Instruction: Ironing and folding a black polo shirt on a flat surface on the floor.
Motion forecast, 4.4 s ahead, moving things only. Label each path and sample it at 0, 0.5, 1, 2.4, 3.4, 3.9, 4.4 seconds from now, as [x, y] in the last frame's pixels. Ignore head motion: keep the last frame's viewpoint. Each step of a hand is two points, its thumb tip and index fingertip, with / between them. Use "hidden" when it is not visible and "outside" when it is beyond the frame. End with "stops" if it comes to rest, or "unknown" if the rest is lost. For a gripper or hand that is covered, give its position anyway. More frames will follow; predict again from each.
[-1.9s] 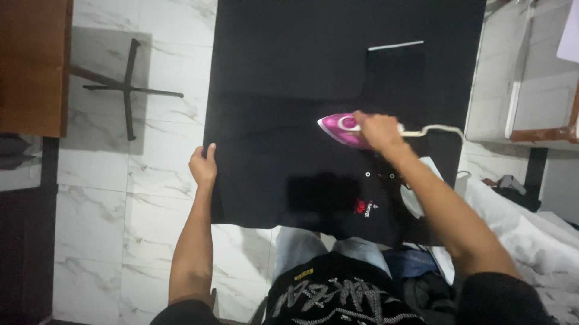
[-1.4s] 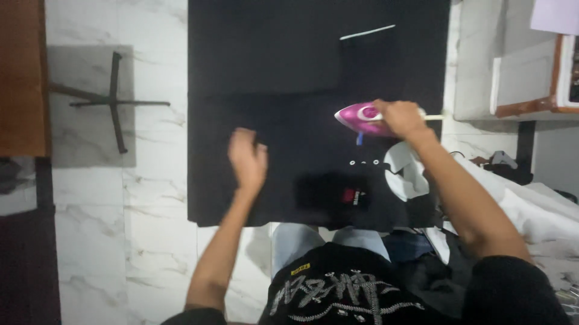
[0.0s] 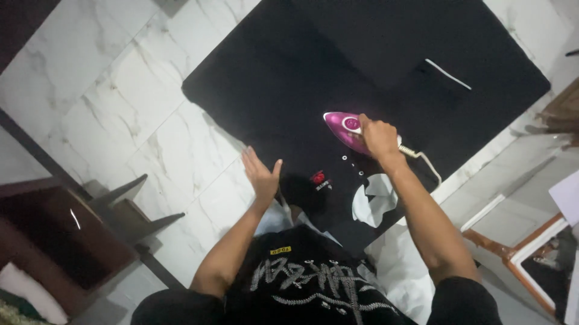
pink and white iron: [353, 132] [340, 133] [332, 131] [369, 146] [395, 148] [401, 150] [415, 127]
left hand: [280, 161]/[249, 147] [280, 168]/[277, 167] [280, 174]/[275, 181] [272, 171]/[274, 172] [276, 171]/[275, 170] stops
right hand: [362, 125]/[363, 121] [343, 128]/[348, 121] [327, 128]/[341, 117] [376, 138]/[380, 130] [394, 145]/[410, 140] [396, 145]/[415, 141] [416, 121]/[433, 117]

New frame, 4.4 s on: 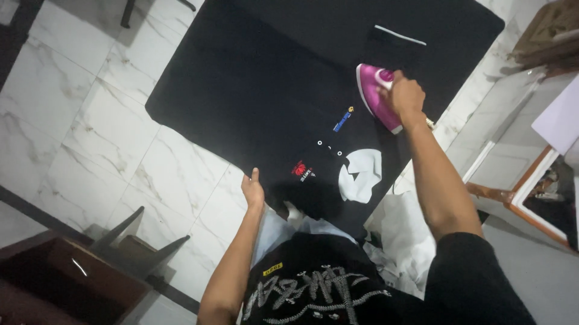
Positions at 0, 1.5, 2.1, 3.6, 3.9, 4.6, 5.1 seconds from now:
pink and white iron: [380, 96] [361, 122] [367, 120] [363, 107] [362, 109] [361, 102] [361, 102]
left hand: [256, 170]/[256, 169] [230, 156]/[233, 158] [230, 157]/[229, 156] [261, 150]/[250, 140] [258, 150]/[250, 141] [152, 154]/[147, 145] [98, 135]/[94, 123]
right hand: [378, 90]/[394, 82] [362, 122]/[370, 110] [363, 120]/[377, 110] [360, 125]/[371, 119] [357, 130]/[378, 118] [217, 137]/[225, 131] [180, 126]/[189, 122]

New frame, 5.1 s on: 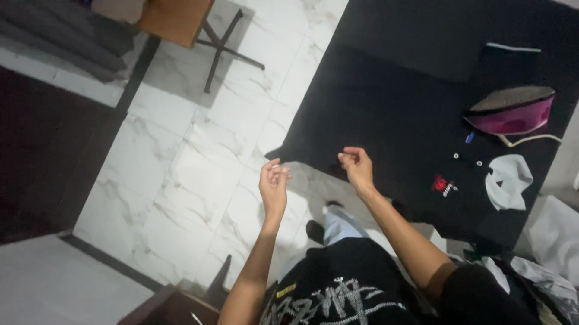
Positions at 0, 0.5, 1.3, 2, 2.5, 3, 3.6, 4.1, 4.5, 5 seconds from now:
left hand: [286, 169]/[278, 160] [261, 100]/[257, 92] outside outside outside outside outside outside outside outside
right hand: [340, 155]/[345, 150] [320, 102]/[325, 100] [312, 20]/[318, 22] outside outside outside outside outside outside outside

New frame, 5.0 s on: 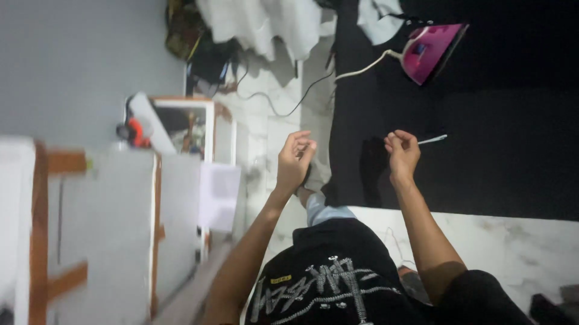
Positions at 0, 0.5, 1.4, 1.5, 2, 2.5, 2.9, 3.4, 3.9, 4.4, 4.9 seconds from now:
pink and white iron: [432, 52] [432, 52] [446, 72] [433, 90] [422, 111] [421, 106] [409, 107] [409, 109] [401, 109] [400, 85] [413, 96]
left hand: [314, 148]/[309, 136] [322, 80]/[321, 72] [366, 47]/[363, 54] [373, 50]/[371, 59] [380, 57]/[372, 60] [375, 53]/[369, 59] [378, 50]/[373, 58] [374, 50]/[372, 57] [381, 65]/[372, 72] [378, 59]/[371, 62] [378, 59]/[371, 64]
right hand: [392, 134]/[396, 132] [393, 57]/[412, 59] [449, 58]/[446, 63] [440, 79]/[433, 81] [447, 98]/[431, 103] [444, 90]/[431, 96] [431, 89]/[419, 93] [430, 92]/[419, 102] [420, 91]/[413, 106] [421, 69]/[410, 79] [432, 79]/[426, 93]

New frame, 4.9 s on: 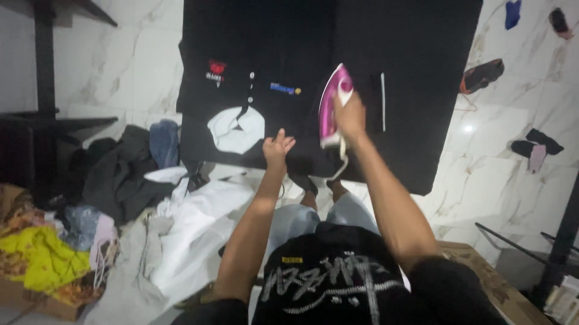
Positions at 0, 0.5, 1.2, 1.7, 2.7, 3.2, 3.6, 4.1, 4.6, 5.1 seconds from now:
pink and white iron: [336, 105] [350, 105] [350, 107] [362, 105] [357, 97] [363, 100] [368, 99] [349, 74] [321, 13] [321, 14]
left hand: [282, 130]/[281, 134] [297, 156]/[299, 156] [300, 199]/[296, 195] [326, 154]/[330, 141] [312, 150]/[299, 114] [300, 153]/[300, 114] [302, 159]/[302, 118] [305, 164]/[311, 124] [298, 115]/[297, 88] [275, 82]/[271, 77]
right hand: [333, 94]/[341, 97] [350, 90]/[350, 100] [350, 91]/[347, 101] [356, 92]/[357, 101] [354, 89]/[369, 86] [362, 93]/[377, 92] [367, 89]/[380, 91] [346, 68]/[356, 66] outside [312, 3]/outside

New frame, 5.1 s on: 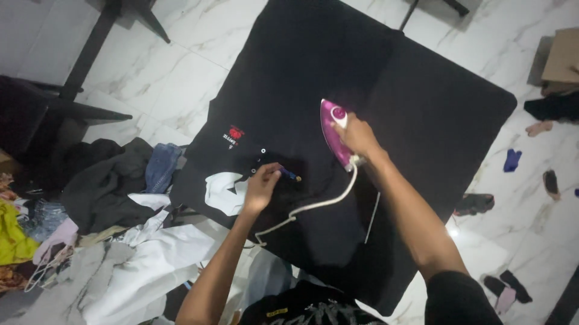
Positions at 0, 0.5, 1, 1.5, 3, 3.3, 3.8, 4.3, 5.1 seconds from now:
pink and white iron: [338, 133] [329, 129] [309, 121] [284, 112] [321, 108] [290, 126] [277, 122] [272, 126] [265, 130]
black polo shirt with white collar: [288, 117] [290, 119] [292, 120] [285, 123] [275, 116] [276, 120] [273, 125] [277, 127] [267, 126]
left hand: [279, 172]/[277, 164] [219, 117]/[203, 104] [218, 88]/[212, 92] [213, 93]/[208, 96] [208, 101]/[202, 99] [206, 105]/[201, 105] [199, 123]/[180, 114] [191, 160]/[179, 165] [176, 164]/[180, 167]
right hand: [333, 123]/[347, 119] [324, 120]/[338, 121] [304, 116]/[318, 116] [277, 108]/[292, 102] [317, 92]/[337, 98] [282, 120]/[299, 116] [268, 118]/[285, 109] [262, 119]/[281, 110] [256, 131]/[270, 120]

